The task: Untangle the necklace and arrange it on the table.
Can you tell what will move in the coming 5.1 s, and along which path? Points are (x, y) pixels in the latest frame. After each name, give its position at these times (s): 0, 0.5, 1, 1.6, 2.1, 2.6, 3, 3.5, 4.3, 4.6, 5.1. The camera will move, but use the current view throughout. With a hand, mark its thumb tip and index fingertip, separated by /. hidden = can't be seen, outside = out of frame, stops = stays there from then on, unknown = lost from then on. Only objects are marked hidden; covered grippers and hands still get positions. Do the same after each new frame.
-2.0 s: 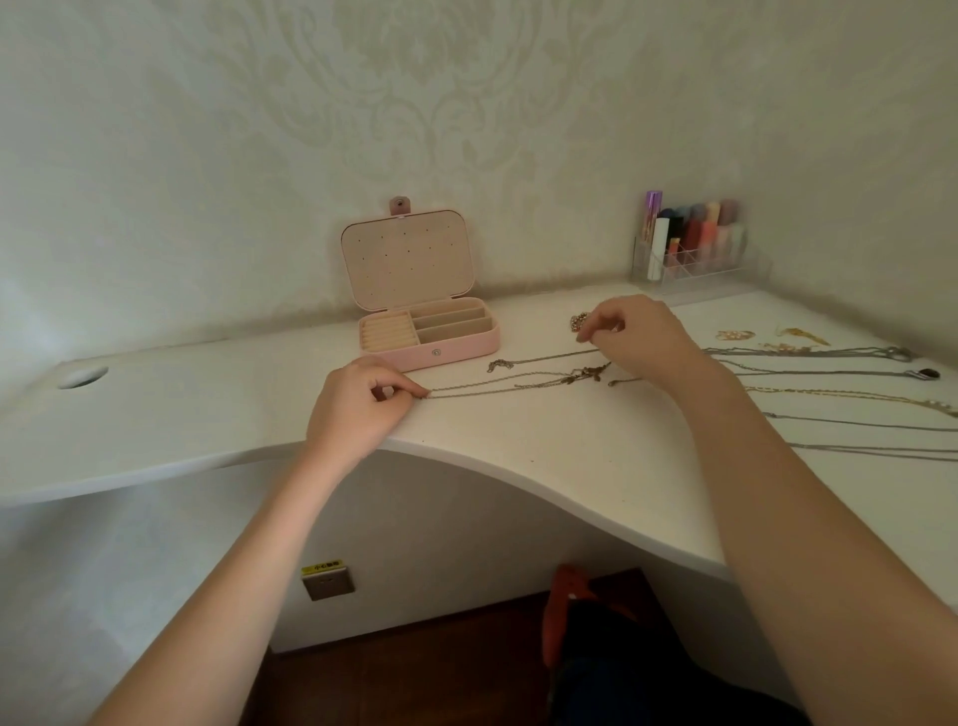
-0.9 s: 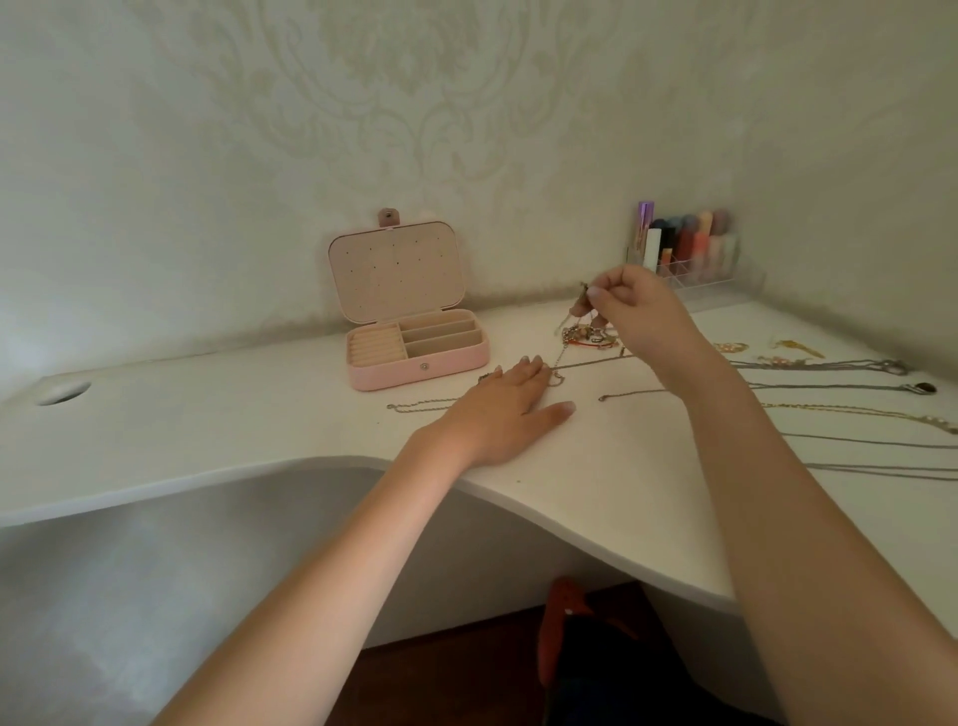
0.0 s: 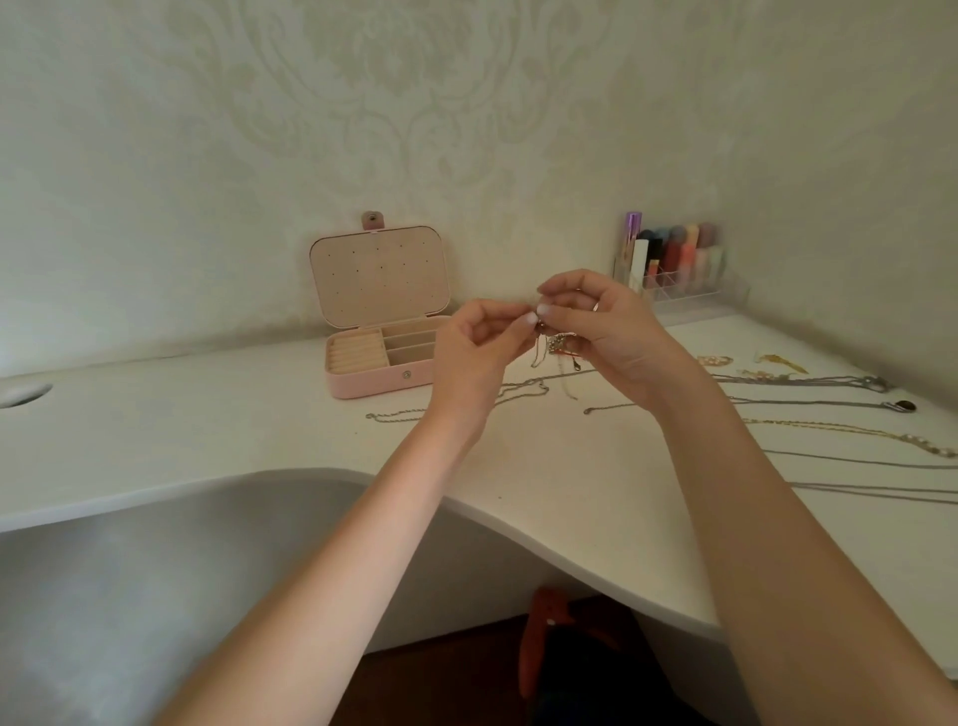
thin gold necklace with charms: (551, 341) (510, 365) (504, 402) (548, 402) (532, 401) (552, 407) (570, 436) (555, 437) (555, 443) (559, 439) (550, 437)
left hand: (531, 320)/(528, 312) (459, 326)/(458, 310) (527, 317)/(540, 302) (551, 386)/(543, 382) (492, 305)/(494, 356) (517, 333)/(540, 399) (579, 422)/(594, 446) (565, 408)/(579, 414) (560, 406)/(572, 417) (561, 404)/(567, 411) (554, 397)/(565, 409)
right hand: (535, 313)/(537, 291) (515, 364)/(510, 343) (555, 388)/(533, 377) (584, 353)/(571, 362) (585, 361)/(580, 377) (600, 349)/(597, 360) (592, 369)/(583, 375) (570, 404)/(555, 439) (567, 419)/(565, 443) (564, 421)/(564, 444) (553, 437)/(543, 446)

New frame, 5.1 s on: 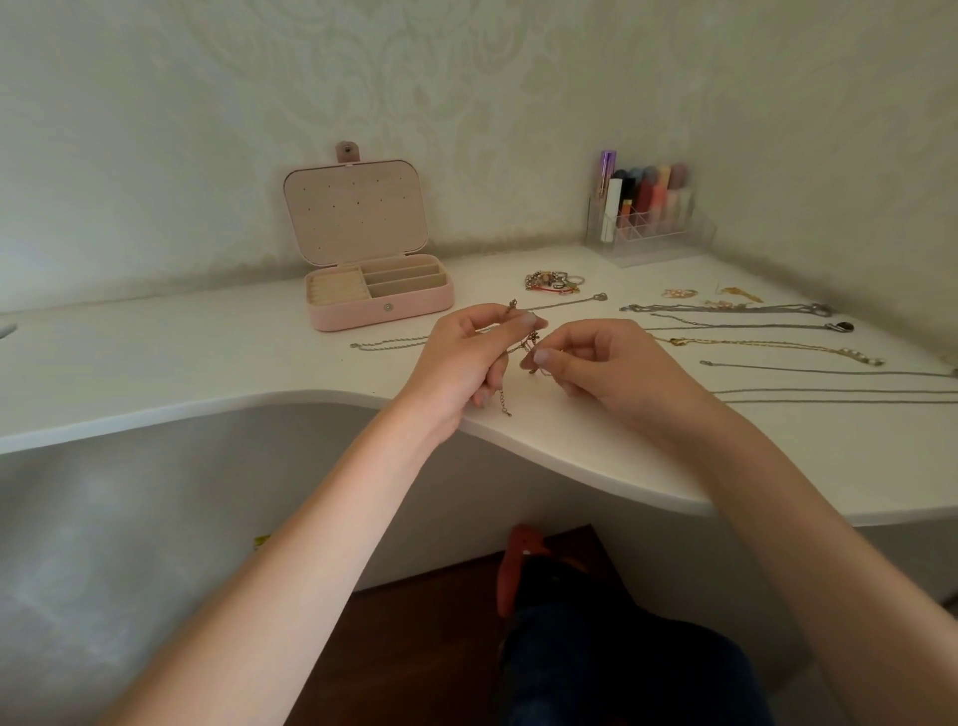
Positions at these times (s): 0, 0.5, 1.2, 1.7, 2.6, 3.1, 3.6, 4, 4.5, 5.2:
thin gold necklace with charms: (528, 350) (535, 351) (531, 348) (545, 371) (538, 364) (546, 348) (591, 339) (571, 335) (567, 357) (553, 360)
left hand: (532, 315)/(543, 324) (535, 329)/(544, 343) (487, 351)/(490, 334) (558, 315)/(565, 324) (529, 302)/(541, 326) (483, 289)/(485, 296) (429, 255)/(448, 266) (485, 316)/(524, 307) (481, 286)/(545, 292) (532, 337)/(539, 318)
right hand: (532, 350)/(522, 360) (569, 320)/(565, 332) (558, 295)/(554, 316) (555, 285)/(556, 317) (563, 270)/(554, 307) (569, 268)/(580, 294) (572, 306)/(557, 301) (551, 250)/(532, 249) (528, 258)/(510, 260) (539, 257)/(515, 258)

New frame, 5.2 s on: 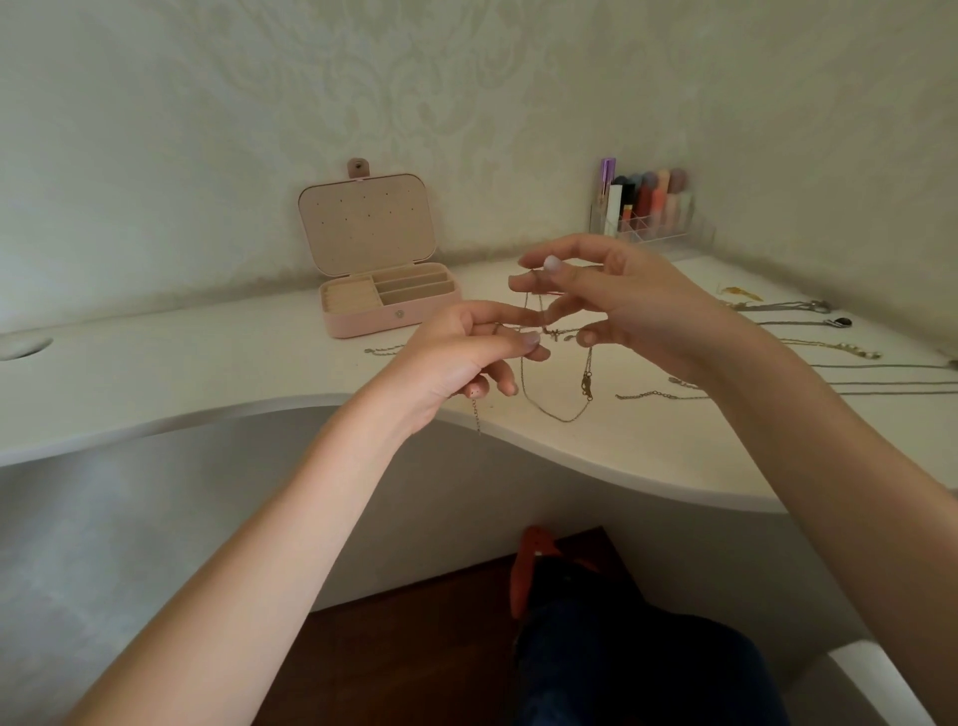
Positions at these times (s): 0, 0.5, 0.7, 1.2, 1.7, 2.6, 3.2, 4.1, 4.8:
thin gold necklace with charms: (557, 359) (556, 353) (555, 349) (556, 351) (535, 357) (528, 362) (528, 364) stops
left hand: (537, 338)/(543, 320) (524, 345)/(550, 342) (536, 338)/(548, 350) (524, 321)/(532, 330) (506, 317)/(514, 330) (511, 312)/(510, 323) (496, 327)/(497, 334) (523, 335)/(501, 315) (519, 342)/(500, 319)
right hand: (542, 262)/(519, 263) (548, 268)/(522, 256) (549, 269)/(525, 253) (544, 303)/(527, 295) (526, 325)/(516, 338) (519, 328)/(521, 329) (527, 328)/(525, 335) (521, 334)/(515, 333) (522, 335)/(519, 334)

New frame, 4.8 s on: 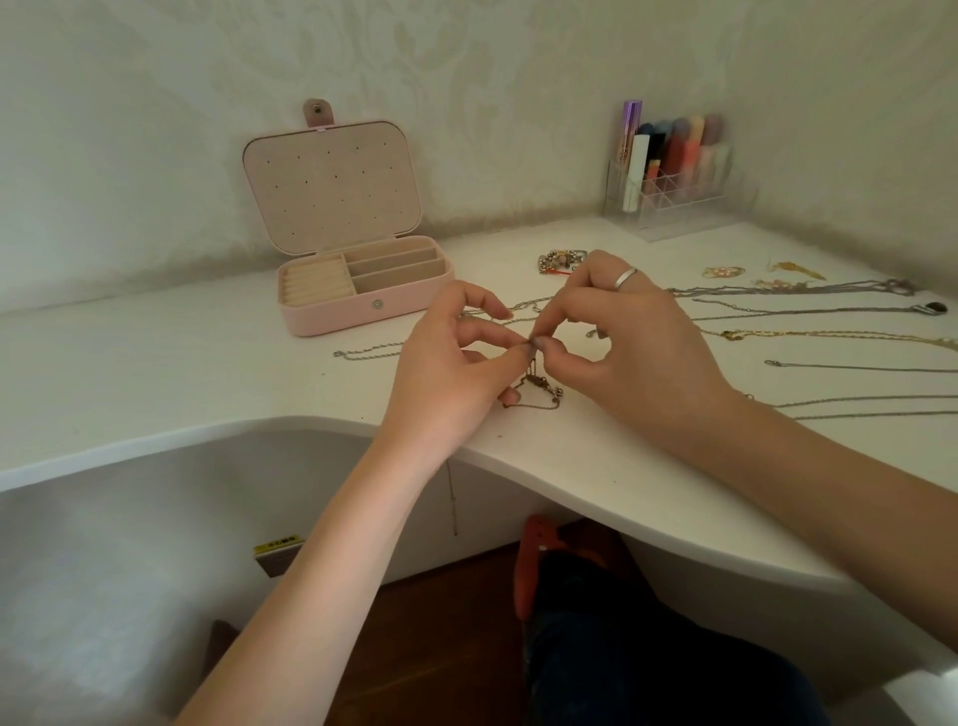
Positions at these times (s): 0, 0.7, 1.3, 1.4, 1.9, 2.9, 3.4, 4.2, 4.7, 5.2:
left hand: (533, 345)/(508, 317) (536, 354)/(519, 316) (537, 345)/(505, 314) (533, 348)/(506, 315) (537, 359)/(516, 320) (529, 347)/(544, 352) (524, 329)/(543, 340) (520, 336)/(550, 330) (531, 331)/(539, 345) (485, 311)/(496, 324)
right hand: (538, 337)/(534, 335) (542, 338)/(545, 340) (541, 344)/(527, 340) (542, 343)/(530, 343) (541, 347)/(541, 347) (541, 326)/(538, 328) (550, 334)/(550, 331) (546, 327)/(540, 332) (553, 325)/(540, 318) (589, 304)/(573, 314)

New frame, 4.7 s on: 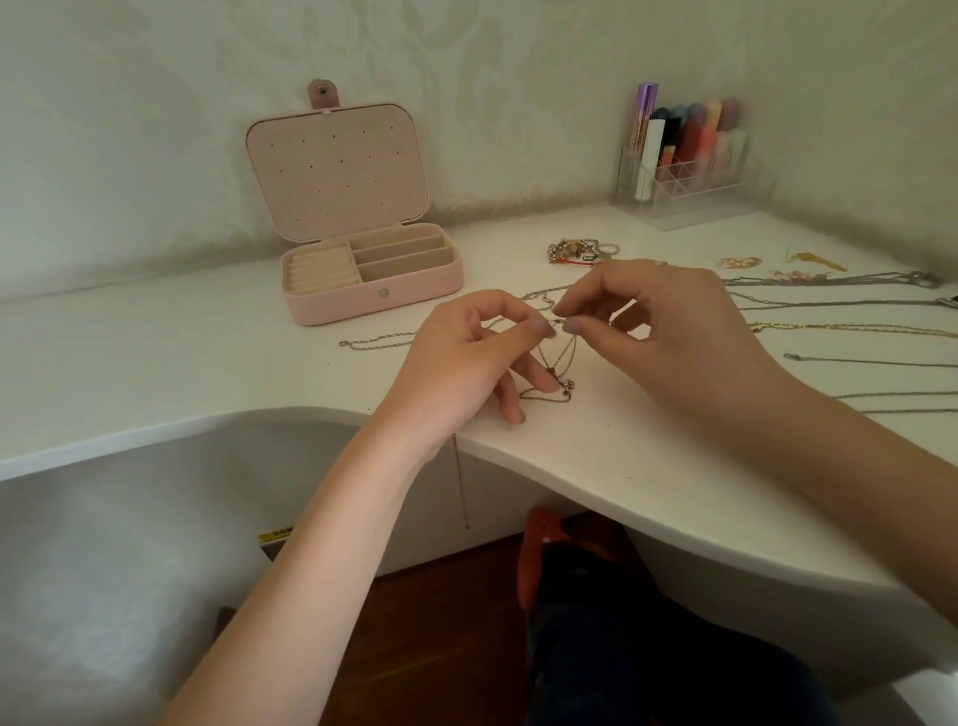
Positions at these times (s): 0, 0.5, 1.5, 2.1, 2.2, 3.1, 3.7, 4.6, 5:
thin gold necklace with charms: (552, 367) (546, 360) (587, 283) (642, 247) (676, 273) (703, 335) (639, 347) (597, 352) (560, 347)
left hand: (543, 322)/(551, 336) (495, 301)/(507, 314) (458, 302)/(474, 308) (453, 309)/(466, 324) (451, 315)/(463, 327) (440, 320)/(452, 334) (473, 271)/(521, 265) (493, 251)/(527, 270) (452, 288)/(479, 305)
right hand: (566, 316)/(553, 308) (603, 294)/(586, 304) (661, 203)/(646, 214) (713, 178)/(707, 86) (743, 168)/(741, 67) (747, 175)/(732, 73) (706, 170)/(655, 194) (635, 273)/(619, 278) (657, 243)/(649, 260)

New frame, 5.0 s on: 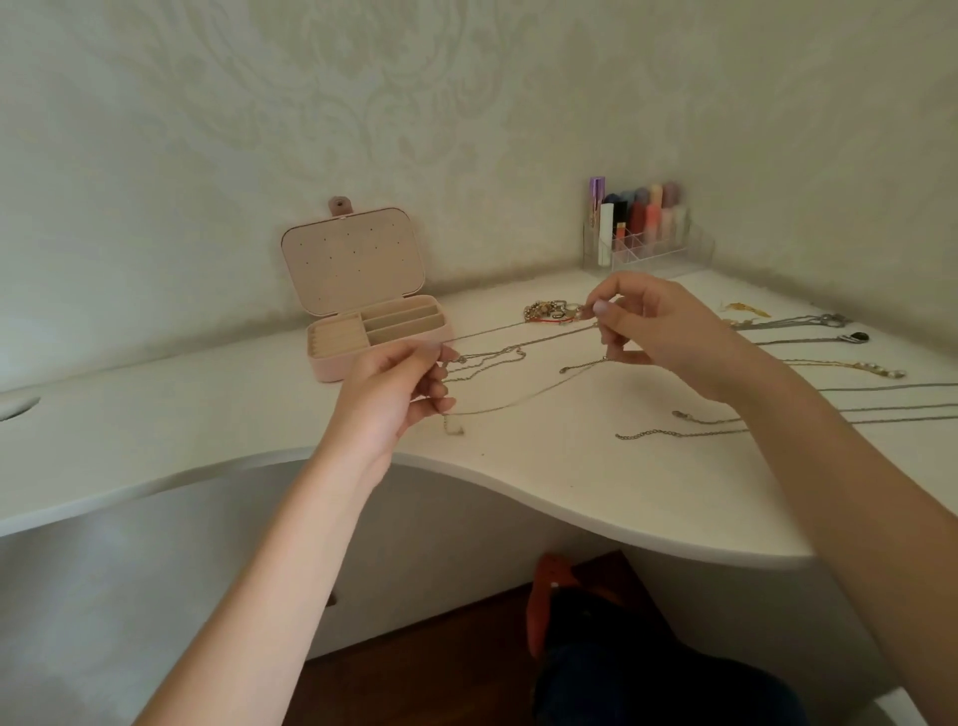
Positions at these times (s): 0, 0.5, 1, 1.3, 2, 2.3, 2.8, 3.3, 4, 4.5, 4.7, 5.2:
thin gold necklace with charms: (524, 389) (525, 403) (528, 316) (523, 377) (524, 400) stops
red cord bracelet: (549, 319) (549, 319) (549, 319) (549, 319) (549, 319) (549, 319) (549, 319) (571, 284) (600, 235) (592, 300) stops
silver link bracelet: (552, 310) (552, 310) (552, 310) (552, 310) (552, 310) (552, 310) (552, 310) (555, 306) (537, 304) (538, 296) (545, 293) (561, 277)
left hand: (435, 348)/(455, 359) (388, 425)/(412, 408) (501, 347)/(535, 348) (431, 400)/(448, 403) (447, 417)/(454, 384) (461, 446)/(469, 390) (528, 328)/(547, 300) (540, 310)/(561, 301) (545, 307)/(541, 304) (532, 271)/(530, 276) (542, 265)/(541, 272) (541, 270)/(542, 266)
right hand: (589, 306)/(582, 319) (588, 289)/(574, 290) (561, 252)/(549, 251) (597, 336)/(588, 339) (609, 357)/(584, 351) (576, 380)/(576, 395) (577, 299)/(572, 297) (572, 306)/(569, 310) (608, 220)/(608, 222) (583, 295)/(582, 298) (543, 272)/(544, 282) (568, 247)/(565, 252)

